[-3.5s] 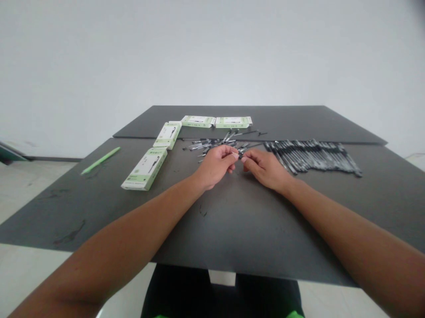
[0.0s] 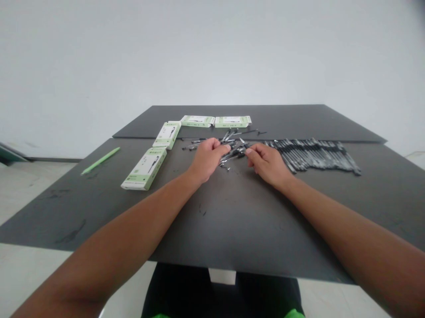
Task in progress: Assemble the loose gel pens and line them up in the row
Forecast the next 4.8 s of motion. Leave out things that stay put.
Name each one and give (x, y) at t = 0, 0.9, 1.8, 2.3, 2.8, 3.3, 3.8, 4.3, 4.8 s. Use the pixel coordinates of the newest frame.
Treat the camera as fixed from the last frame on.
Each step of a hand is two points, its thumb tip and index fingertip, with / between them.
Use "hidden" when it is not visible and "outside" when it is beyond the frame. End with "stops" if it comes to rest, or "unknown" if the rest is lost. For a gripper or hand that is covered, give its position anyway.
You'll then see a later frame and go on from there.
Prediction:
black gel pen: (248, 151) (257, 143) (248, 147) (254, 141) (250, 143) (249, 144) (246, 149) (241, 152) (240, 153)
right hand: (246, 149)/(250, 161) (256, 144)/(256, 153) (247, 149)/(246, 157) (250, 141)/(250, 150) (247, 145)/(247, 152) (245, 149)/(247, 153) (244, 154)/(246, 157) (242, 157)/(246, 165) (241, 159)/(242, 164)

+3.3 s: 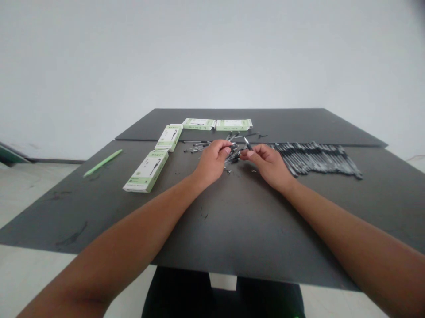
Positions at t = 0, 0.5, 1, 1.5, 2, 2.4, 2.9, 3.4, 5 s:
black gel pen: (250, 148) (247, 152) (243, 155) (242, 156) (242, 157) (242, 158) (242, 158) (242, 157) hidden
left hand: (228, 149)/(233, 147) (225, 147)/(230, 144) (227, 144)/(224, 147) (233, 148)/(229, 151) (234, 151)/(229, 154) (235, 151)/(230, 154) (237, 150)/(230, 155) (237, 150)/(232, 154) (228, 156)/(229, 153)
right hand: (247, 152)/(248, 156) (245, 157)/(247, 160) (243, 160)/(247, 167) (243, 162)/(244, 167) (245, 164)/(244, 160) (246, 164)/(246, 160) (246, 165)/(246, 160) (246, 164)/(247, 163) (306, 154)/(313, 156)

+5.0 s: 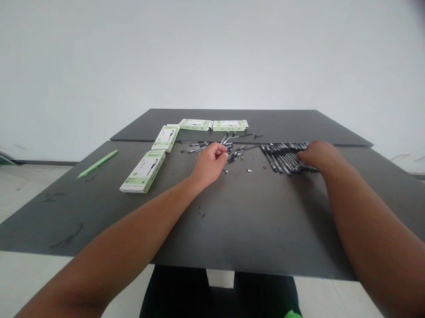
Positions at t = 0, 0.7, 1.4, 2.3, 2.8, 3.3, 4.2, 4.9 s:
row of black gel pens: (299, 158) (299, 158) (299, 158) (299, 158) (299, 158) (303, 157) (308, 157) (314, 159)
right hand: (300, 154)/(306, 155) (279, 138)/(277, 140) (269, 143)/(270, 144) (245, 147)/(245, 150) (255, 151)/(254, 151) (267, 148)/(265, 147) (271, 148)/(273, 149) (271, 146)/(283, 143)

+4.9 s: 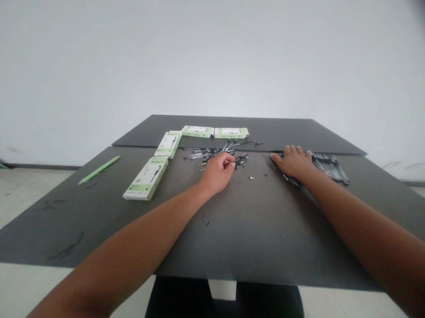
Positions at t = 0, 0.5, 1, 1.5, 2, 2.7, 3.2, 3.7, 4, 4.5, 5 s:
clear pen barrel with black grip: hidden hidden hidden hidden hidden hidden hidden hidden (231, 158) (228, 155) (223, 162)
left hand: (232, 165)/(234, 163) (229, 159)/(230, 158) (218, 151)/(220, 150) (224, 163)/(225, 159) (231, 171)/(232, 170) (232, 169)/(230, 172) (231, 163)/(229, 165) (230, 161)/(231, 159) (231, 161)/(232, 160) (227, 158)/(228, 159) (223, 167)/(224, 163)
right hand: (272, 154)/(284, 151) (262, 161)/(254, 160) (260, 167)/(252, 166) (258, 168)/(251, 168) stops

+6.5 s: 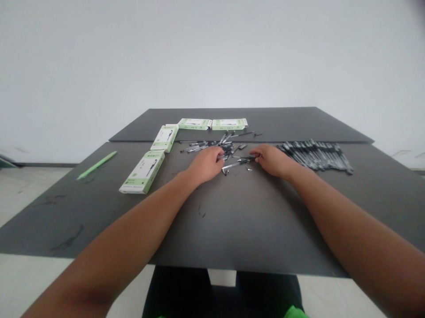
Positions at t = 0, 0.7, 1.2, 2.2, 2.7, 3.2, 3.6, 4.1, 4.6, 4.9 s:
clear pen barrel with black grip: (221, 156) (221, 151) (222, 150) (224, 153) (229, 156) stops
thin pen refill: hidden (249, 158) (256, 154) (247, 153) (248, 154) (249, 149) (241, 151) hidden hidden hidden
left hand: (222, 160)/(224, 157) (223, 156)/(223, 153) (221, 154)/(224, 153) (221, 154)/(225, 154) (228, 158)/(231, 157) (229, 158)/(232, 158) (229, 157)/(232, 158) (227, 156)/(230, 158) stops
right hand: (257, 159)/(249, 157) (262, 163)/(254, 160) (260, 156)/(258, 159) (258, 154)/(255, 156) (255, 155)/(251, 157) (258, 148)/(256, 142) (259, 149)/(257, 143) (259, 158)/(255, 157) (250, 172)/(246, 175) (249, 171)/(248, 173)

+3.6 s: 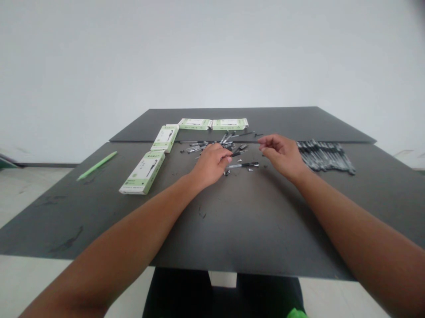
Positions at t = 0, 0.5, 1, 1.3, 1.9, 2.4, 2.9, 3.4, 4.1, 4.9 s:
silver pen tip: (250, 170) (250, 170) (250, 170) (249, 170) (252, 151) (250, 154) stops
right hand: (261, 149)/(258, 144) (260, 158)/(256, 157) (251, 173)/(247, 176) (250, 171)/(249, 174) (251, 152)/(251, 150) (249, 156)/(248, 155) (246, 159)/(248, 159) (246, 159)/(248, 160) (247, 156)/(254, 165) (248, 163)/(247, 159)

